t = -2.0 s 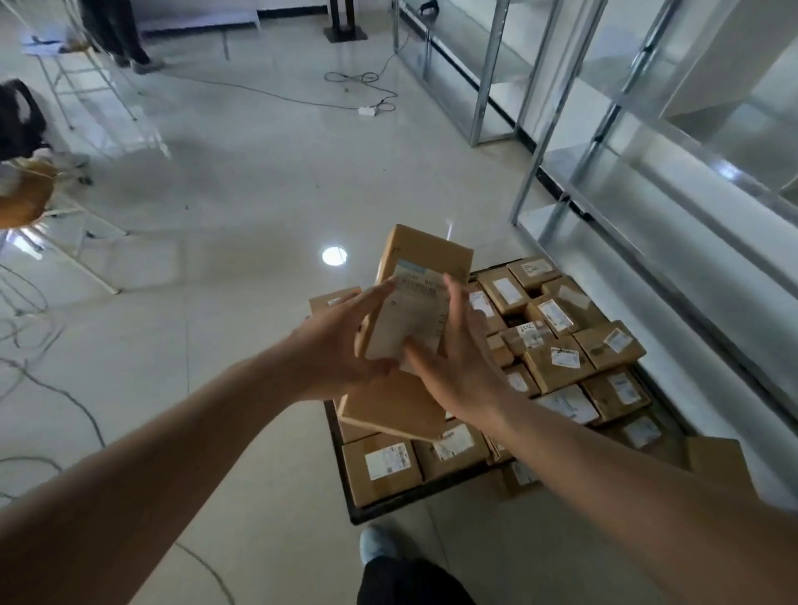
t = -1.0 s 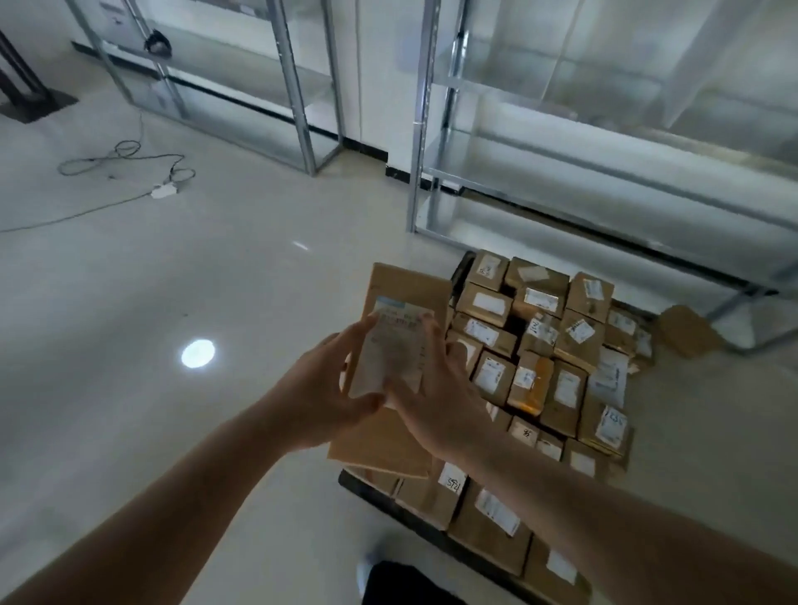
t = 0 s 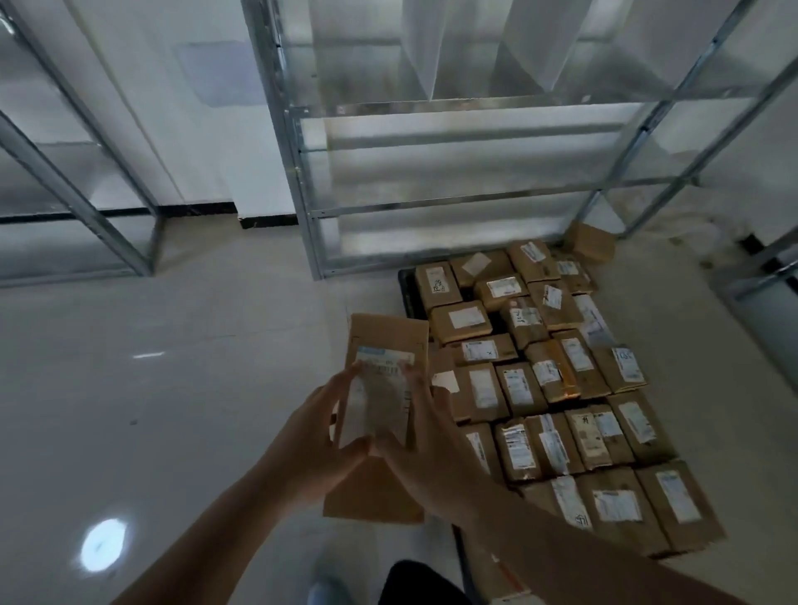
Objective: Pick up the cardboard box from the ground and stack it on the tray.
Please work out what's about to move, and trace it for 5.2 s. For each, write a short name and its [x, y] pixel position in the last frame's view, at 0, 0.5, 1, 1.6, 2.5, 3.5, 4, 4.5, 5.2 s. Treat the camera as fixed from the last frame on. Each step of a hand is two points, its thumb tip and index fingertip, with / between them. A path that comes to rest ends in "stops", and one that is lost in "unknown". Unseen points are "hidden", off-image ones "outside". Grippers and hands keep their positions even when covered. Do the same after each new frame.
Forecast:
long cardboard box with blue-marked white label: [379, 412] [409, 310] [433, 303] [433, 306] [413, 306] [413, 315] [416, 315] stops
left hand: [381, 439]/[362, 359] [401, 316]/[398, 268] [429, 299]/[425, 285] [424, 304]/[425, 287] [414, 306]/[407, 296] [416, 316]/[406, 307] [418, 316]/[408, 303] [418, 316]/[404, 307] [416, 297]/[412, 278]
right hand: [368, 422]/[401, 355] [410, 307]/[430, 268] [437, 298]/[457, 275] [435, 298]/[452, 286] [425, 305]/[432, 287] [427, 314]/[433, 306] [430, 315]/[436, 308] [427, 312]/[435, 306] [428, 297]/[433, 291]

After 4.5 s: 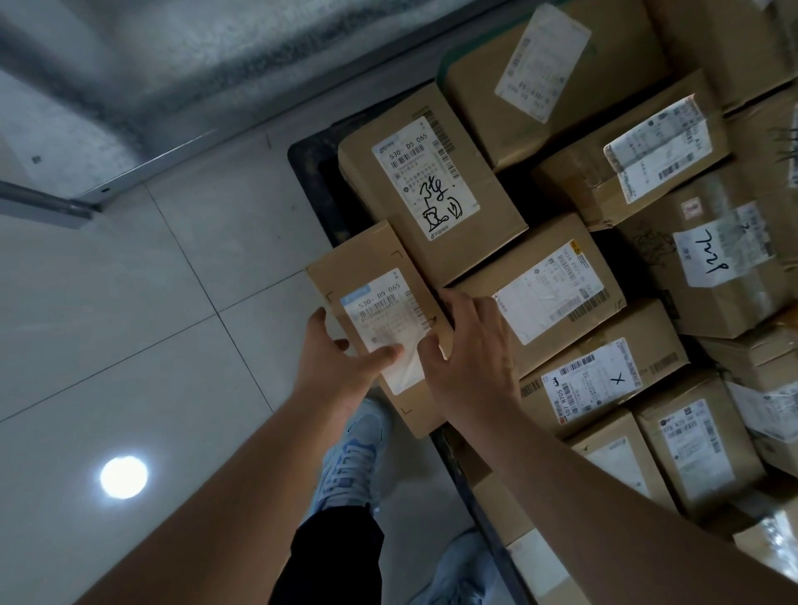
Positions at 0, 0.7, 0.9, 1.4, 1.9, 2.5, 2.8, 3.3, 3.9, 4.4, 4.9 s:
long cardboard box with blue-marked white label: [385, 328] [400, 334] stops
left hand: [400, 349]/[342, 306] [387, 354]/[342, 268] [414, 413]/[383, 306] unknown
right hand: [428, 330]/[445, 290] [437, 350]/[444, 296] [523, 425]/[502, 345] unknown

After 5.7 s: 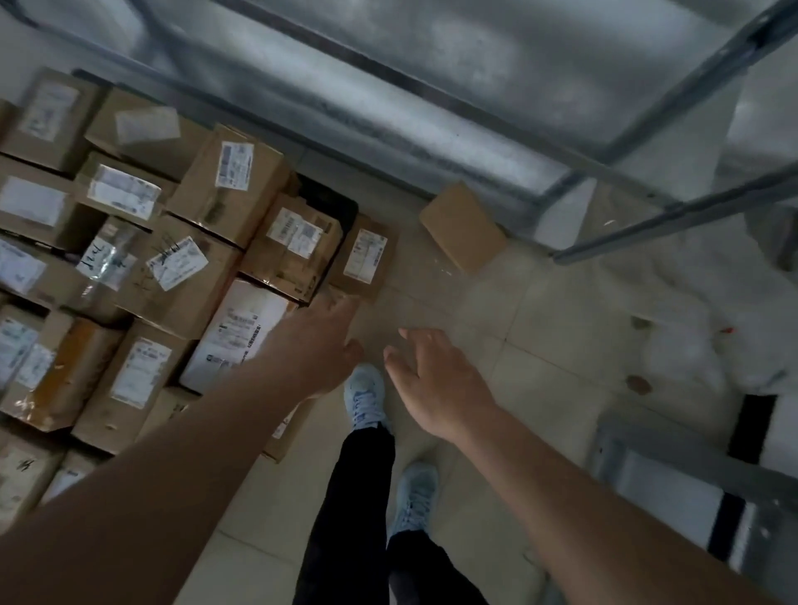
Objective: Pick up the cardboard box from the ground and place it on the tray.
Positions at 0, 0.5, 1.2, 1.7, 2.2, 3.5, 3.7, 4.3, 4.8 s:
worn taped cardboard box with red-marked label: [364, 257] [364, 257] [371, 255] [386, 258] [376, 224] outside outside outside outside
left hand: [362, 335]/[360, 290] [351, 294]/[348, 266] [357, 292]/[357, 268] [375, 289]/[373, 253] [371, 278]/[342, 189] outside outside outside outside
right hand: [388, 348]/[402, 328] [365, 297]/[375, 288] [372, 287]/[372, 265] [389, 277]/[397, 255] [380, 261]/[396, 189] outside outside outside outside

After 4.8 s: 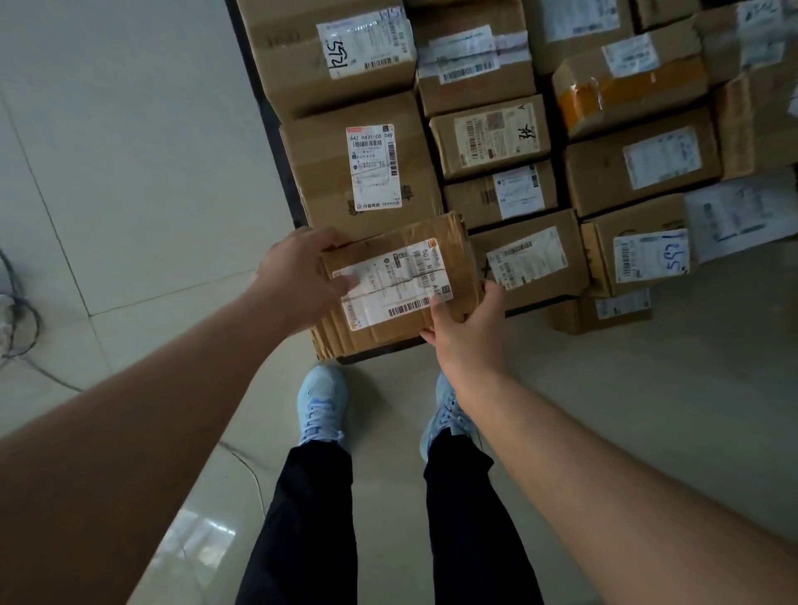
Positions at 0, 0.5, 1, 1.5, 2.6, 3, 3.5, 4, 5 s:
worn taped cardboard box with red-marked label: [394, 286] [393, 306] stops
left hand: [357, 271]/[354, 237] [468, 235]/[490, 156] unknown
right hand: [436, 295]/[468, 280] [507, 253]/[547, 223] unknown

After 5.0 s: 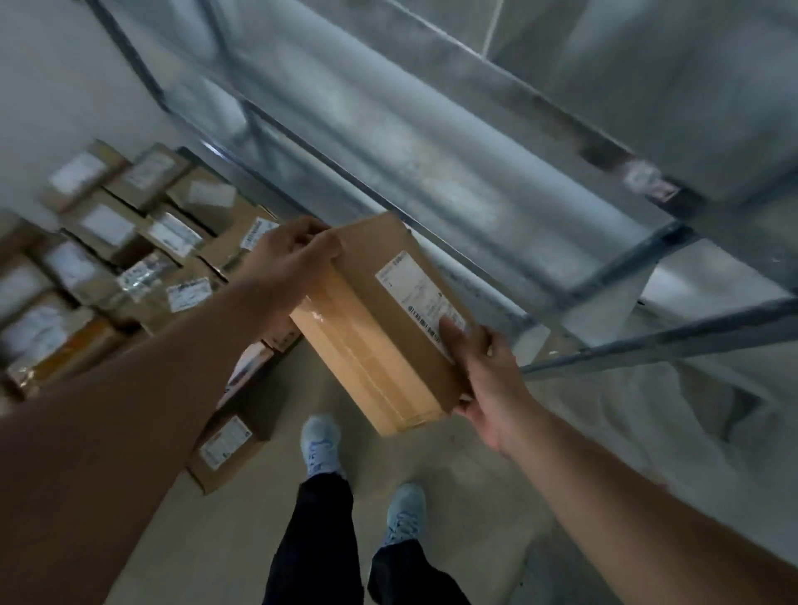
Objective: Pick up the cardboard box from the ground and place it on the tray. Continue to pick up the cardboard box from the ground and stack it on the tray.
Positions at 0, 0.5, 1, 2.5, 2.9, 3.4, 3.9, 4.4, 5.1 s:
thick smooth cardboard box with white label: [387, 324] outside hidden outside outside outside outside stops
left hand: [338, 241]/[345, 246] outside unknown
right hand: [439, 323]/[459, 326] outside unknown

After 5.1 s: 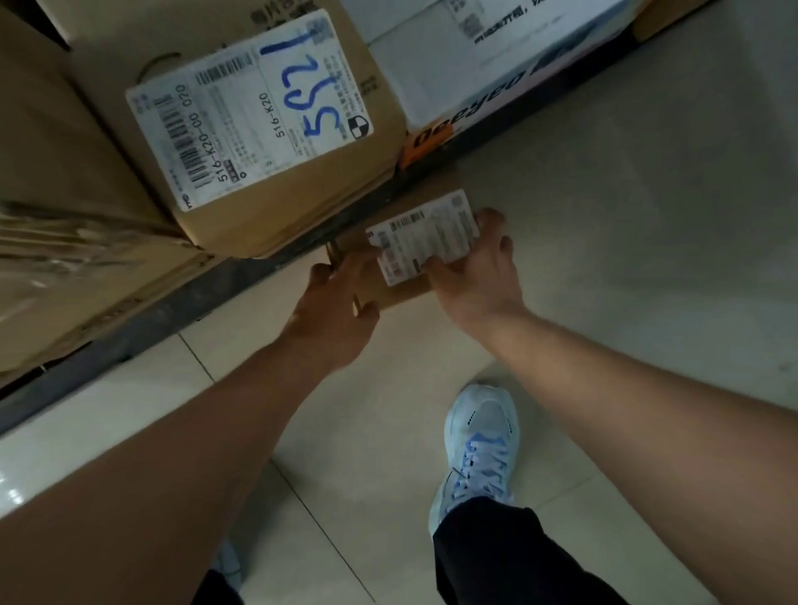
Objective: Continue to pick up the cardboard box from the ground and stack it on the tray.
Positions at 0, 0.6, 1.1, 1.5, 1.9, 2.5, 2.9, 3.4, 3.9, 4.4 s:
small flat cardboard box with barcode label: [411, 242] [539, 331] hidden outside outside outside stops
left hand: [373, 301]/[375, 247] [447, 386]/[459, 255] unknown
right hand: [430, 263]/[478, 216] [559, 318]/[671, 315] unknown

